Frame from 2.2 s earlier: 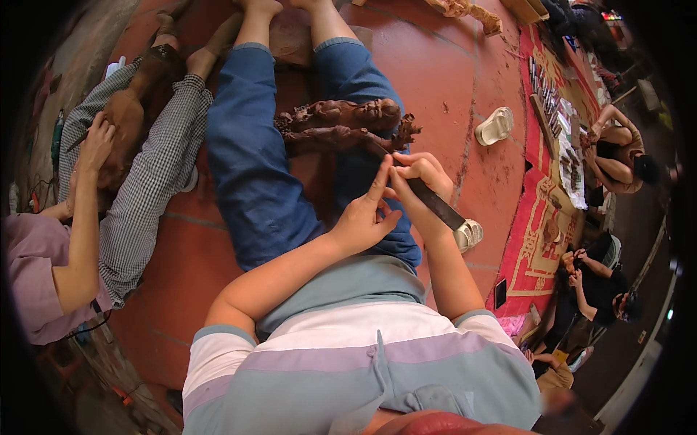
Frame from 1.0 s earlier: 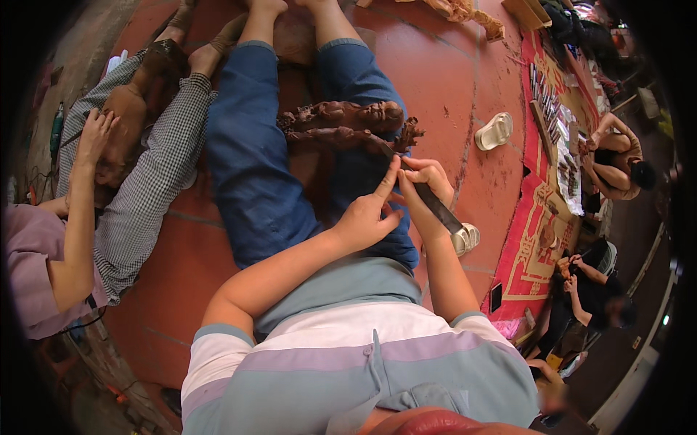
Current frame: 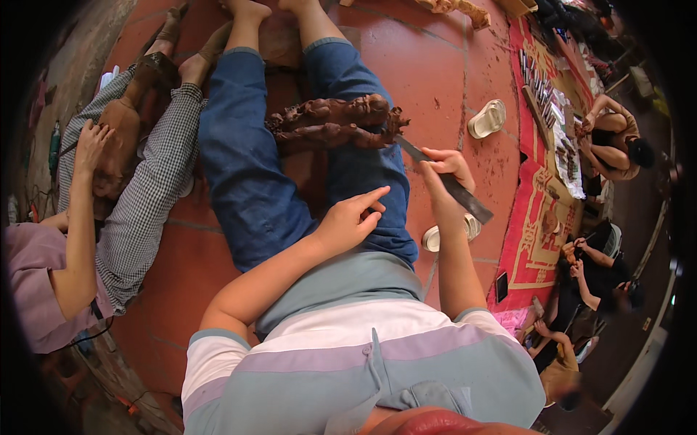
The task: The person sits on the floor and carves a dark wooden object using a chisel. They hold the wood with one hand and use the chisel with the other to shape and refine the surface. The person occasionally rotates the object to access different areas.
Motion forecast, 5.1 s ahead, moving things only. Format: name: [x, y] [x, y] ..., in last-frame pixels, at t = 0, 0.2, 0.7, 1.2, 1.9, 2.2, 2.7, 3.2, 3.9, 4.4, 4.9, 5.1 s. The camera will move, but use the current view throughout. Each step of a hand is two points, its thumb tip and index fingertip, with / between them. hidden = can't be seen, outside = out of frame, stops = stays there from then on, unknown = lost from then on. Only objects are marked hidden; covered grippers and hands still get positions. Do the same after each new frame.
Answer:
flat steel chisel: [445, 178] [413, 165] [456, 180] [422, 179] [437, 171] [437, 169] [488, 168] [417, 120] [413, 103] [417, 101] [414, 77] [462, 87]
dark wooden carved statue: [323, 124] [323, 124] [323, 124] [323, 124] [323, 124] [323, 124] [323, 124] [313, 132] [308, 134] [308, 129] [316, 125] [326, 122]
left hand: [373, 217]/[387, 186] [370, 218]/[384, 190] [372, 205]/[369, 155] [397, 213]/[387, 153] [415, 221]/[399, 155] [419, 222]/[401, 155] [329, 164]/[334, 126] [219, 143]/[213, 145] [216, 168]/[209, 161] [218, 200]/[232, 190] [209, 187]/[217, 191] [206, 185]/[215, 193]
right hand: [422, 163]/[430, 168] [391, 156]/[399, 158] [427, 165]/[434, 170] [405, 160]/[408, 161] [409, 161]/[411, 163] [412, 162]/[412, 164] [466, 149]/[471, 136] [414, 104]/[401, 79] [403, 81]/[385, 66] [415, 84]/[390, 70] [401, 62]/[387, 51] [446, 68]/[432, 54]

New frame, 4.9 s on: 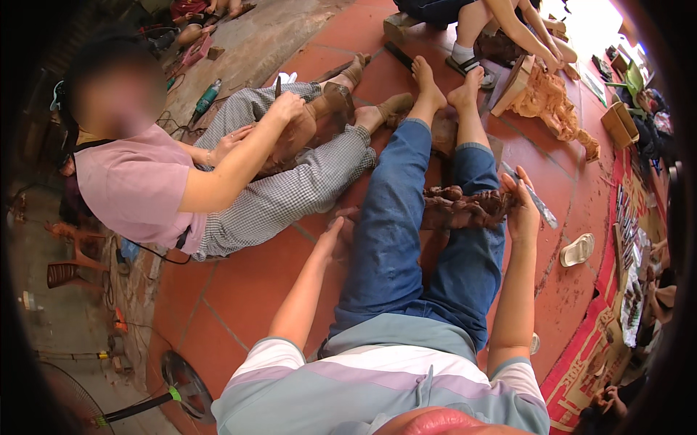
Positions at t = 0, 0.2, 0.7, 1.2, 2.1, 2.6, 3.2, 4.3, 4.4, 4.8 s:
flat steel chisel: [531, 196] [563, 211] [559, 199] [528, 178] [570, 187] [545, 179] [548, 175] [529, 184] [547, 176] [525, 189]
right hand: [526, 181]/[518, 169] [556, 193]/[549, 179] [531, 197]/[534, 195] [505, 199]/[508, 193] [537, 187]/[541, 187] [513, 193]/[517, 188] [513, 190]/[517, 186] [509, 196]/[513, 192] [517, 188]/[521, 185] [507, 195]/[512, 192]

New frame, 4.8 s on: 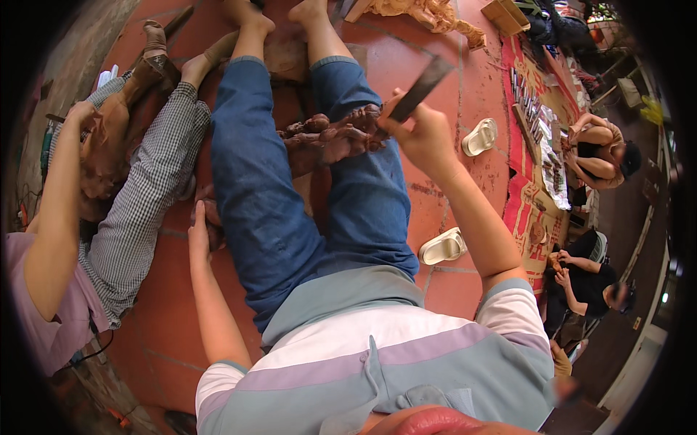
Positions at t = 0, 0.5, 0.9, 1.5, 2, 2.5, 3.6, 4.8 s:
flat steel chisel: [414, 97] [464, 85] [523, 143] [350, 183] [356, 177] [352, 181] [358, 185] [363, 184]
dark wooden carved statue: [317, 144] [319, 140] [284, 139] [326, 136] stops
left hand: [200, 200]/[204, 211] [201, 196]/[204, 202] [187, 191]/[181, 192] [602, 296]/[621, 246] [374, 108]/[383, 90] [243, 95]/[239, 77] unknown
right hand: [391, 109]/[396, 104] [422, 97]/[429, 92] [541, 140]/[517, 124] [360, 168]/[336, 173] [339, 185]/[338, 168] [334, 190]/[334, 175] [343, 194]/[339, 179] [350, 191]/[347, 177]

